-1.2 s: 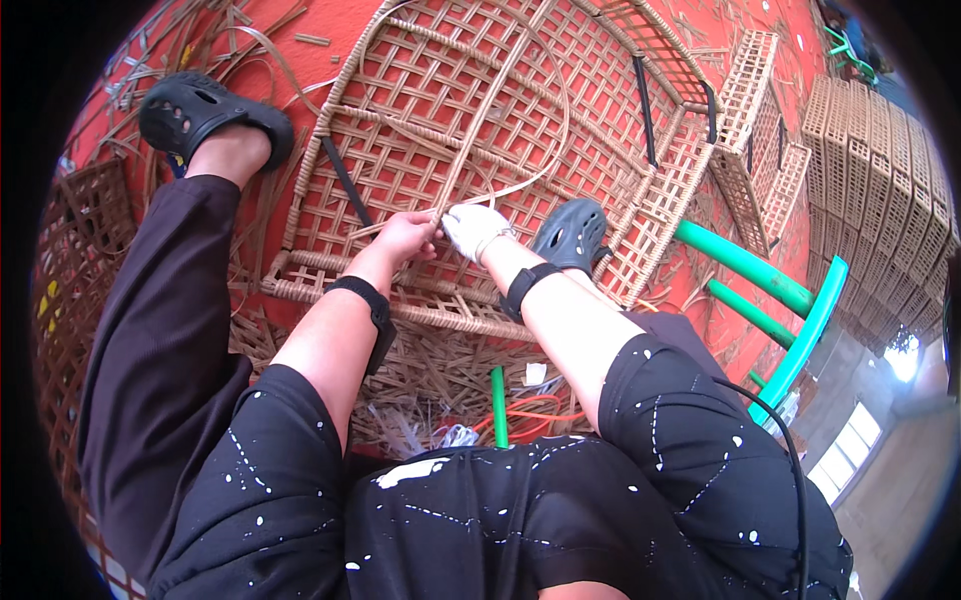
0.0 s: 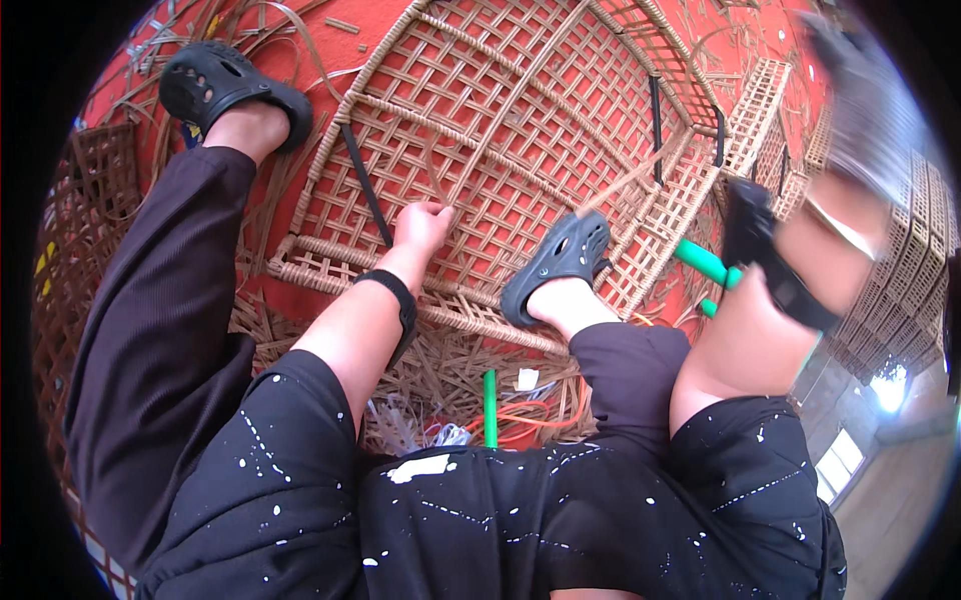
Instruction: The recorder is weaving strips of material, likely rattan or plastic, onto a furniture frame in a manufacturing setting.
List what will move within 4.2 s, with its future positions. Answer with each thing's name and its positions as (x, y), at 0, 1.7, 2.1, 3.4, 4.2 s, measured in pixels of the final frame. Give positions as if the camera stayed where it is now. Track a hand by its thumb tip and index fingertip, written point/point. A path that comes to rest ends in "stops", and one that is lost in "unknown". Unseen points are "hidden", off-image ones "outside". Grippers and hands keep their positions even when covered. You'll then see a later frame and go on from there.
long tan weaving strip: (638, 169) (552, 124) (554, 197) (618, 123) (533, 105)

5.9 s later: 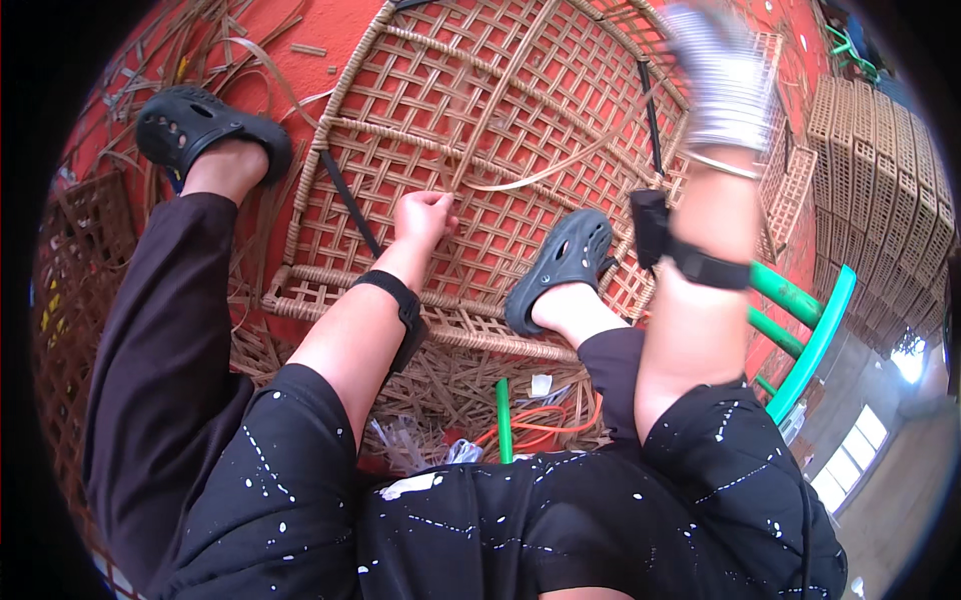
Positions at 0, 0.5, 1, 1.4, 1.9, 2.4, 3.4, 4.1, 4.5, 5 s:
long tan weaving strip: (578, 157) (580, 119) (589, 103) (570, 101) (573, 118) (720, 136) (585, 118) (587, 132) (517, 207) (657, 83)
left hand: (453, 196)/(452, 201) (443, 190)/(448, 196) (445, 200)/(447, 202) (456, 198)/(454, 195) (460, 199)/(452, 194) (456, 193)/(447, 192) (452, 205)/(439, 186) (455, 201)/(459, 191) (462, 202)/(449, 184) (459, 178)/(450, 183)
right hand: (690, 17)/(689, 13) (460, 174)/(449, 178) (445, 191)/(468, 187) (468, 195)/(486, 204) (649, 49)/(647, 54) unknown

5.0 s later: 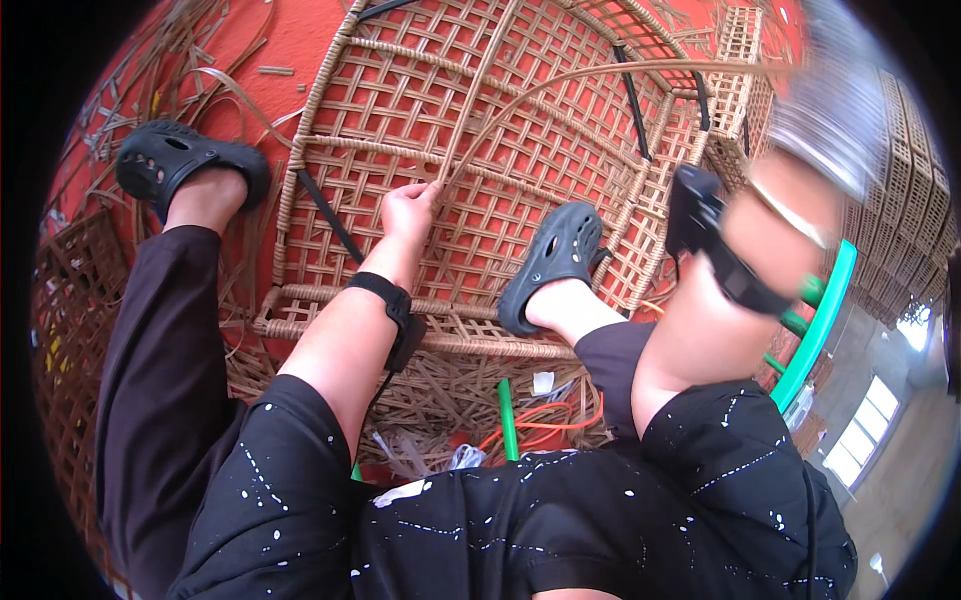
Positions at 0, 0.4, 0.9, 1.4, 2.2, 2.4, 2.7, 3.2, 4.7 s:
long tan weaving strip: (631, 66) (587, 130) (579, 131) (582, 119) (581, 125) (581, 129) (512, 158) (503, 178) (585, 111)
left hand: (441, 183)/(433, 188) (429, 175)/(428, 190) (413, 183)/(412, 185) (422, 183)/(423, 179) (434, 181)/(438, 189) (432, 181)/(437, 183) (445, 188)/(427, 174) (429, 167)/(423, 178) (439, 197)/(430, 174)
right hand: outside (428, 196)/(437, 202) (422, 184)/(423, 196) (424, 185)/(425, 197) (442, 192)/(447, 179) (452, 179)/(463, 186) (591, 61)/(580, 61) (537, 67)/(554, 72) (431, 175)/(430, 188)

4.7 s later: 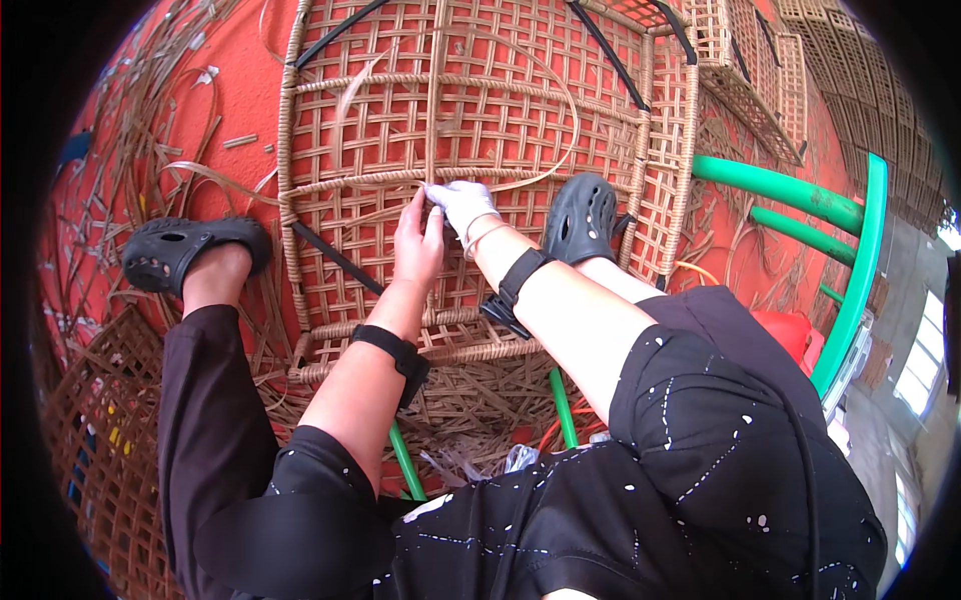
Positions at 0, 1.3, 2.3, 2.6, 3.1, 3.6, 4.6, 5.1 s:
long tan weaving strip: (559, 78) (545, 75) (562, 58) (506, 40) (537, 53) (541, 69) (599, 76) (570, 46)
left hand: (436, 209)/(422, 188) (431, 194)/(441, 189) (419, 163)/(410, 166) (413, 161)/(400, 165) (412, 159)/(399, 160) (398, 151)/(389, 150) (409, 155)/(401, 143) (414, 171)/(412, 148)
right hand: (425, 188)/(429, 200) (439, 197)/(447, 196) outside (427, 154)/(437, 150) (414, 155)/(433, 155) (412, 149)/(414, 151) (436, 162)/(432, 145) (436, 167)/(448, 171)

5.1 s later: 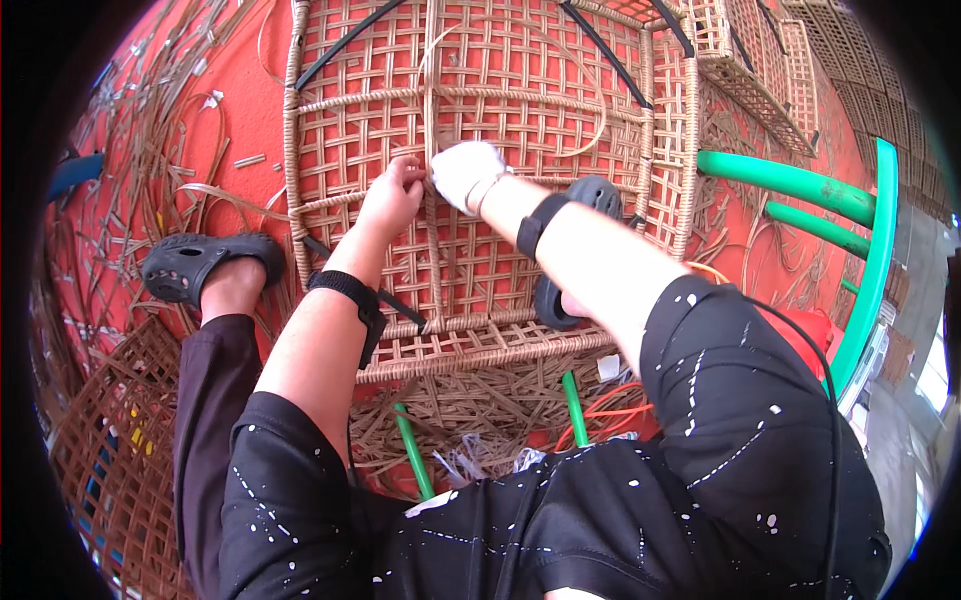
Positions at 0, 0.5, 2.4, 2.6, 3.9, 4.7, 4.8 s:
long tan weaving strip: (563, 48) (544, 154) (123, 363) (133, 382) outside outside outside
woven rattan furniture frame: (479, 141) (479, 141) (479, 141) (479, 141) (479, 141) (480, 222) (476, 214)
left hand: (418, 182)/(415, 160) (142, 281)/(138, 232) (156, 477)/(162, 437) (158, 494)/(174, 445) outside outside outside
right hand: (440, 177)/(453, 180) (439, 220)/(440, 243) (835, 390)/(819, 399) (849, 427)/(855, 415) (505, 369)/(497, 346) (483, 427)/(465, 413) (458, 384)/(462, 368)

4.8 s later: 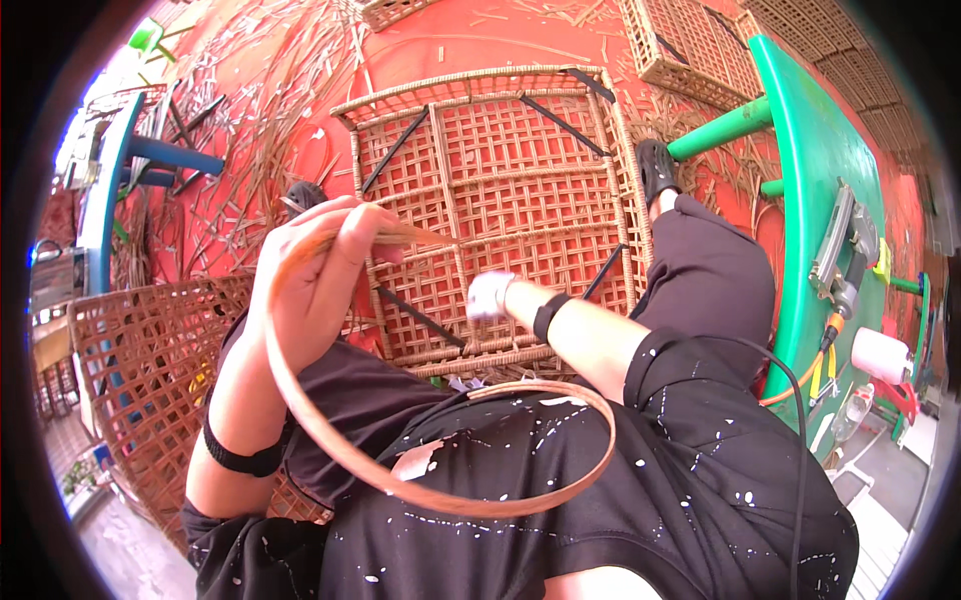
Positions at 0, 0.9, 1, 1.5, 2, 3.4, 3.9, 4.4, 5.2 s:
long tan weaving strip: (330, 442) (642, 265) (651, 255) (744, 205) (734, 187) (532, 122) (537, 126) (474, 212) (564, 162)
left hand: (368, 209)/(400, 227) (560, 243)/(535, 238) (588, 209)/(552, 210) (280, 160)/(282, 155) (454, 220)/(447, 221) (454, 233)/(453, 238) (459, 237)/(458, 239) (474, 242)/(461, 241) (456, 235)/(458, 247)
right hand: (471, 317)/(479, 312) (475, 227)/(477, 216) (496, 210)/(498, 200) (498, 179)/(499, 207) (493, 163)/(491, 188) (452, 230)/(457, 228) (471, 238)/(472, 228) (463, 191)/(471, 203) (459, 222)/(469, 219)

